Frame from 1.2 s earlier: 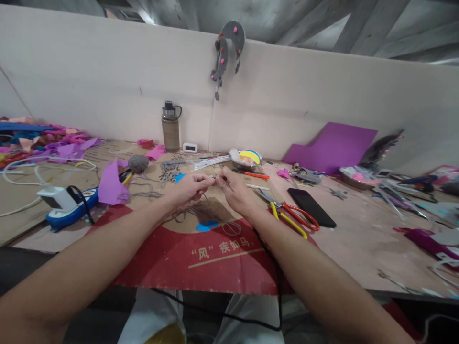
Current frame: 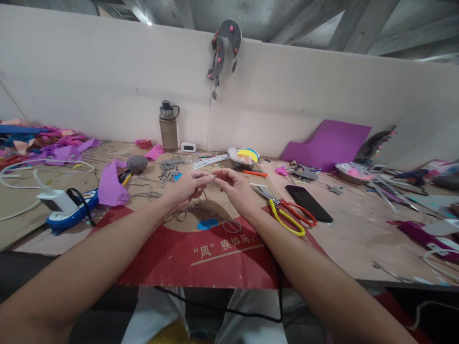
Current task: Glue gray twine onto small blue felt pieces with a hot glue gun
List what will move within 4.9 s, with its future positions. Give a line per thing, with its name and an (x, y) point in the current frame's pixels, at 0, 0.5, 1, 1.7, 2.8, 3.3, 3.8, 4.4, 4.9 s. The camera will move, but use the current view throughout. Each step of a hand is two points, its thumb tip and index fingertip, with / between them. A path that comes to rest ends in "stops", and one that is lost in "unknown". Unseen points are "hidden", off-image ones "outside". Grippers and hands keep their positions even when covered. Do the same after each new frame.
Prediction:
scissors with one yellow and one red handle: (285, 210) (285, 210) (285, 210) (285, 210) (285, 210) (285, 210) (293, 207) (303, 204) (244, 194)
small blue felt piece: hidden hidden (208, 180) (211, 179) (215, 179) (205, 180) (200, 177) (200, 175) (196, 170)
left hand: (216, 176)/(210, 182) (215, 172)/(211, 181) (212, 181)/(212, 174) (213, 179)/(211, 180) (221, 183)/(219, 183) (218, 180)/(212, 187) (211, 178)/(208, 186) (210, 176)/(207, 184) (207, 171)/(211, 178)
right hand: (215, 179)/(212, 174) (217, 174)/(218, 177) (231, 168)/(232, 170) (220, 182)/(220, 183) (222, 176)/(225, 179) (229, 180)/(229, 179) unknown

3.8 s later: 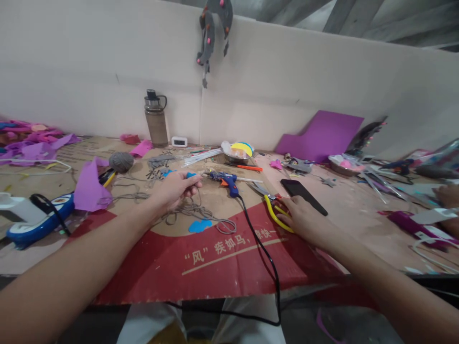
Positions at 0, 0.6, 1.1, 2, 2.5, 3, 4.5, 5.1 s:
scissors with one yellow and one red handle: (291, 205) (300, 201) (239, 192) (236, 195) (236, 196) (281, 203) (293, 212) (293, 212)
blue hot glue gun: (228, 182) (228, 182) (228, 182) (228, 182) (228, 182) (228, 182) (229, 180) (240, 158)
small blue felt piece: (191, 176) (190, 174) (186, 168) (191, 171) (192, 171) (188, 170) (199, 169) (195, 168)
left hand: (203, 176)/(200, 185) (202, 175)/(198, 183) (199, 169)/(202, 176) (205, 170)/(206, 174) (206, 171)/(208, 176) (201, 167)/(200, 176) (201, 171)/(201, 175) (198, 169)/(195, 173)

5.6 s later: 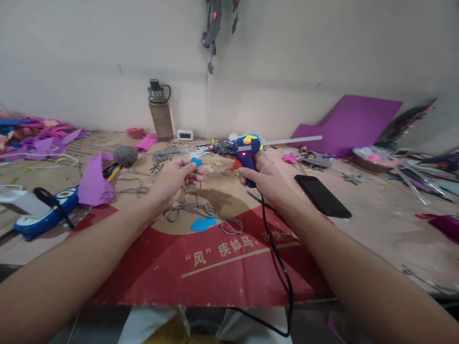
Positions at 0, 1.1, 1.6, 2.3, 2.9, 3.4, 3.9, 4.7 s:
blue hot glue gun: hidden (238, 157) (237, 158) (238, 157) (240, 156) (242, 169) (246, 177) (255, 196)
left hand: (199, 163)/(197, 168) (198, 164)/(196, 168) (200, 164)/(197, 168) (200, 163)/(196, 168) (201, 163)/(196, 167) (202, 162)/(197, 165) (195, 156)/(191, 157) (204, 163)/(198, 165)

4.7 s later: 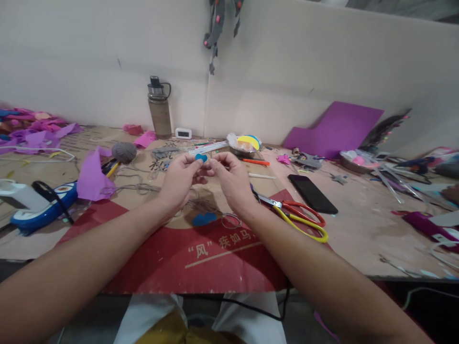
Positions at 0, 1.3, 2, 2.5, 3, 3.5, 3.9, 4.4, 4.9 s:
small blue felt piece: (202, 158) (209, 165) (209, 167) (209, 170) (209, 171) (207, 170) stops
left hand: (206, 160)/(200, 162) (214, 168)/(207, 168) (216, 169)/(211, 170) (214, 168)/(211, 172) (213, 169)/(210, 173) (210, 168)/(206, 172) (210, 172)/(207, 175) (211, 171)/(207, 175) (208, 168)/(203, 173)
right hand: (211, 160)/(212, 163) (216, 164)/(216, 166) (215, 165)/(216, 168) (213, 167)/(215, 171) (214, 169)/(216, 173) (212, 168)/(211, 173) (211, 171)/(212, 176) (210, 172)/(212, 176) (209, 167)/(208, 174)

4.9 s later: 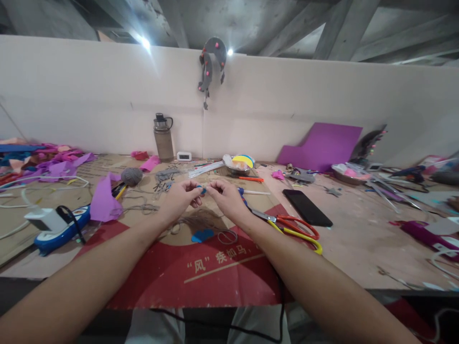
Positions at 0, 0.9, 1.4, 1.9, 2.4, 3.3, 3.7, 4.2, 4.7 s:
blue hot glue gun: (242, 194) (242, 194) (242, 194) (242, 194) (242, 194) (242, 194) (242, 194) (221, 192) (230, 194)
small blue felt piece: (203, 190) (205, 192) (206, 189) (203, 188) (205, 188) (184, 171) (161, 157) (200, 187) (211, 200)
gray twine strand: (198, 221) (198, 221) (198, 221) (197, 221) (198, 221) (190, 219) (179, 219) (188, 223) (198, 225)
left hand: (206, 188)/(201, 193) (205, 192)/(203, 195) (208, 190)/(207, 190) (205, 186)/(203, 190) (206, 185)/(204, 184) (184, 170)/(182, 171) (159, 155)/(159, 157) (202, 184)/(199, 187) (214, 198)/(211, 200)
right hand: (207, 187)/(206, 194) (209, 191)/(209, 193) (210, 188)/(210, 190) (211, 187)/(211, 188) (210, 187)/(212, 190) (203, 194)/(200, 197) (191, 212)/(188, 215) (227, 189)/(228, 198) (238, 201)/(237, 202)

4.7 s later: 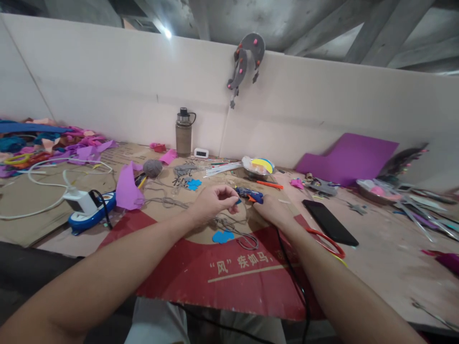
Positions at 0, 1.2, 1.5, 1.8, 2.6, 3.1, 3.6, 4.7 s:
blue hot glue gun: (252, 196) (268, 171) (262, 176) (259, 179) stops
small blue felt piece: (237, 201) (216, 175) (217, 173) stops
left hand: (242, 199)/(237, 200) (217, 173)/(213, 174) stops
right hand: (258, 204)/(256, 205) (258, 183)/(258, 178) (251, 187)/(250, 179) (248, 190)/(247, 180) (248, 191)/(246, 178) stops

